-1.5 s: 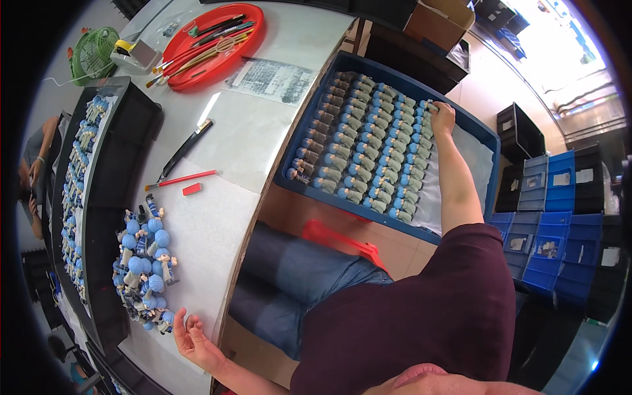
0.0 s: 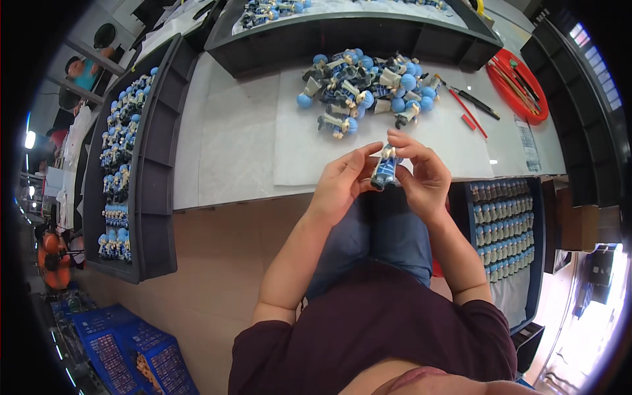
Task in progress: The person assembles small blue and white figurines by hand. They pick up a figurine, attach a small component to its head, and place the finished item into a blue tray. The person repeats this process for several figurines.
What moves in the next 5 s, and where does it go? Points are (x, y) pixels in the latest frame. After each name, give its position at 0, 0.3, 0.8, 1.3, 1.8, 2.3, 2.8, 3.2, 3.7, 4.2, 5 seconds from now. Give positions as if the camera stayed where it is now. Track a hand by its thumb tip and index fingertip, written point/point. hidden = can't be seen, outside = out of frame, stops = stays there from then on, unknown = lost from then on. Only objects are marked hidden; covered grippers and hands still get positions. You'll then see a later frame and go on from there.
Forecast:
blue-haired figurine: (386, 167) (372, 167) (372, 167) (374, 171) (373, 174) (372, 167) (365, 167) (270, 159) (116, 206) hidden hidden
blue-haired figurine: (339, 124) (339, 124) (339, 124) (339, 124) (339, 124) (339, 124) (339, 124) (339, 124) (339, 124) (339, 124) (351, 172)
left hand: (355, 153)/(376, 152) (360, 157)/(365, 141) (357, 155)/(363, 141) (355, 156)/(366, 145) (355, 158)/(366, 147) (354, 162)/(362, 142) (355, 169)/(358, 138) (260, 160)/(262, 128) (119, 203)/(116, 193) (151, 202)/(154, 195) (333, 163)/(337, 138)
right hand: (391, 165)/(395, 144) (399, 171)/(395, 154) (396, 177)/(380, 173) (397, 181)/(386, 173) (395, 184)/(386, 174) (379, 193)/(395, 175) (374, 190)/(388, 175) (389, 153)/(395, 134) (391, 144)/(391, 126) (386, 149)/(386, 132) (371, 169)/(356, 148)

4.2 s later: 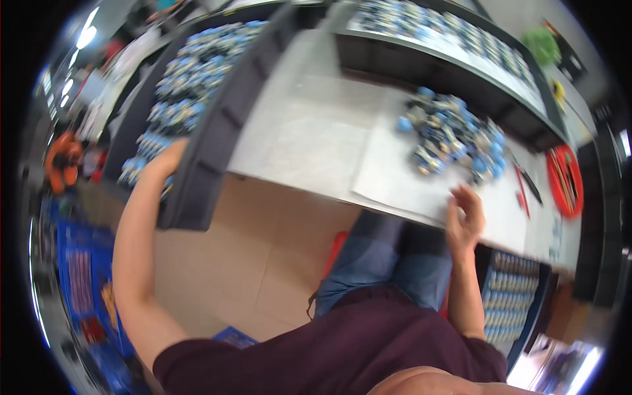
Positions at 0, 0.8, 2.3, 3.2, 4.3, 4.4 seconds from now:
blue-haired figurine: (427, 160) (433, 213) (434, 214) (437, 218) (476, 354) (462, 354)
left hand: (200, 150)/(204, 144) (421, 198)/(431, 177) (429, 195)/(431, 193) (430, 208)/(433, 192) (467, 241)/(474, 233) (472, 247)/(478, 239)
right hand: (453, 199)/(460, 185) (446, 216)/(447, 194) (432, 238)/(437, 219) (432, 238)/(456, 222) (472, 359)/(479, 352) (458, 362)/(464, 356)

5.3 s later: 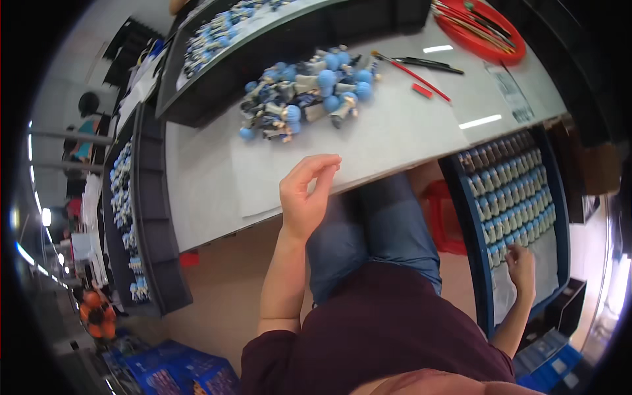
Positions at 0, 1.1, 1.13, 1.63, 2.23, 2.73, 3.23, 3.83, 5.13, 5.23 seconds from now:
blue-haired figurine: (344, 109) (316, 144) (316, 143) (312, 150) (313, 149) (313, 149) (314, 149) (318, 150) stops
left hand: (332, 168)/(337, 161) (289, 146)/(291, 129) (290, 146)/(292, 130) (293, 149)/(291, 132) (292, 147)/(292, 130) (291, 147)/(292, 131) (292, 147)/(293, 130) (294, 149)/(294, 131) (303, 157)/(295, 130) (307, 160)/(297, 130)
right hand: (505, 257)/(508, 247) (326, 143)/(326, 134) (326, 145)/(326, 136) (323, 162)/(318, 146) (319, 170)/(317, 145) (320, 173)/(317, 145) (319, 173)/(317, 145) (323, 173)/(319, 144) (323, 159)/(323, 133) (324, 160)/(323, 133)

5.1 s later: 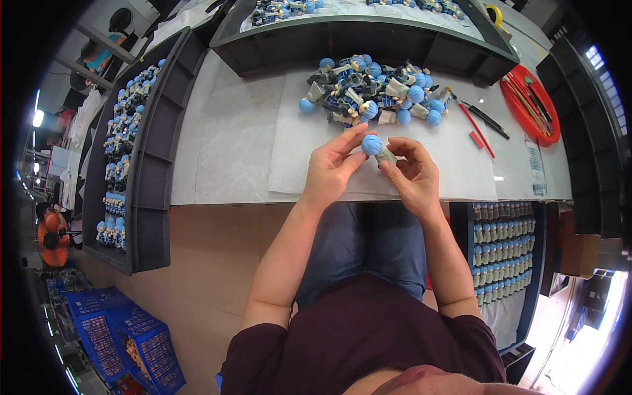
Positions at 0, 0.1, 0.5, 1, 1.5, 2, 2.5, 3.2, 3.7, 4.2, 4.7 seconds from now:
blue-haired figurine: (379, 151) (379, 150) (465, 190) (475, 322) hidden hidden hidden hidden hidden hidden hidden
blue-haired figurine: (393, 118) (393, 118) (393, 118) (393, 118) (393, 118) (393, 118) (398, 149) (373, 156) (367, 161) (377, 173) (394, 168)
small red sanding block: (477, 140) (477, 140) (477, 140) (477, 140) (477, 140) (477, 140) (477, 140) (477, 140) (473, 140) (468, 140) (450, 151)
left hand: (363, 154)/(367, 125) (365, 158)/(369, 126) (356, 157)/(362, 133) (339, 140)/(345, 128) (352, 155)/(355, 141) (370, 159)/(376, 148) (372, 153)/(377, 137) (360, 146)/(371, 129) (371, 163)/(371, 140) (384, 178)/(384, 156) (388, 187)/(391, 162)
right hand: (382, 164)/(389, 140) (381, 165)/(389, 140) (458, 201)/(470, 179) (474, 327)/(479, 319) (473, 321)/(479, 315) (418, 138)/(423, 123) (409, 149)/(414, 127) (385, 158)/(389, 137) (454, 136)/(459, 120) (476, 139)/(468, 130) (458, 150)/(446, 138)

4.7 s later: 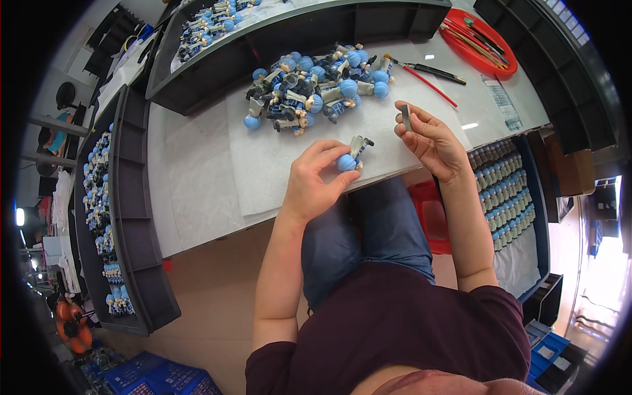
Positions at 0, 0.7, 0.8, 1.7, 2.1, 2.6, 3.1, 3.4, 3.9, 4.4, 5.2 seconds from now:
small red sanding block: (406, 118) (372, 141) (371, 141) (358, 141) (357, 140) (374, 121) (358, 140) (359, 137) (360, 124) (357, 141) (364, 121)
right hand: (413, 114)/(398, 105) (365, 144)/(369, 133) (364, 144)/(368, 133) (362, 137)/(363, 129) (364, 134)/(364, 126) (377, 119)/(377, 109) (368, 133)/(367, 126) (365, 133)/(365, 124) (367, 127)/(368, 120) (364, 132)/(366, 127) (367, 120)/(369, 115)

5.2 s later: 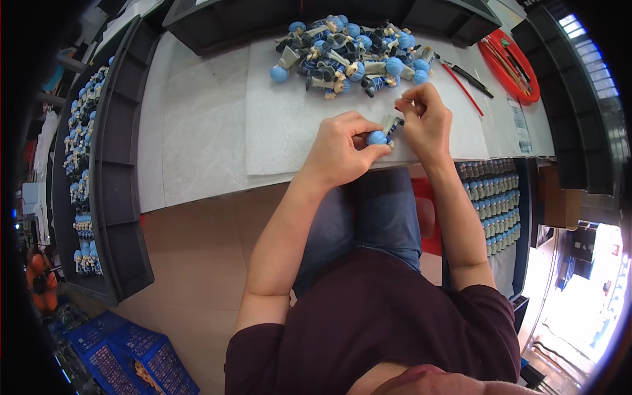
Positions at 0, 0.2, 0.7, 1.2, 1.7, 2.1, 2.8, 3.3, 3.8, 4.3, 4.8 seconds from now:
small red sanding block: (399, 106) (392, 120) (394, 119) (401, 116) (390, 124) (391, 128) (392, 126) (393, 125) (396, 119) (388, 129) (386, 124)
right hand: (402, 106)/(406, 101) (399, 114)/(406, 109) (396, 115)/(397, 110) (402, 118)/(405, 111) (393, 124)/(405, 116) (395, 123)/(411, 119) (395, 124)/(412, 124) (396, 125)/(412, 127) (404, 115)/(423, 112) (397, 125)/(406, 113) (398, 124)/(405, 116)

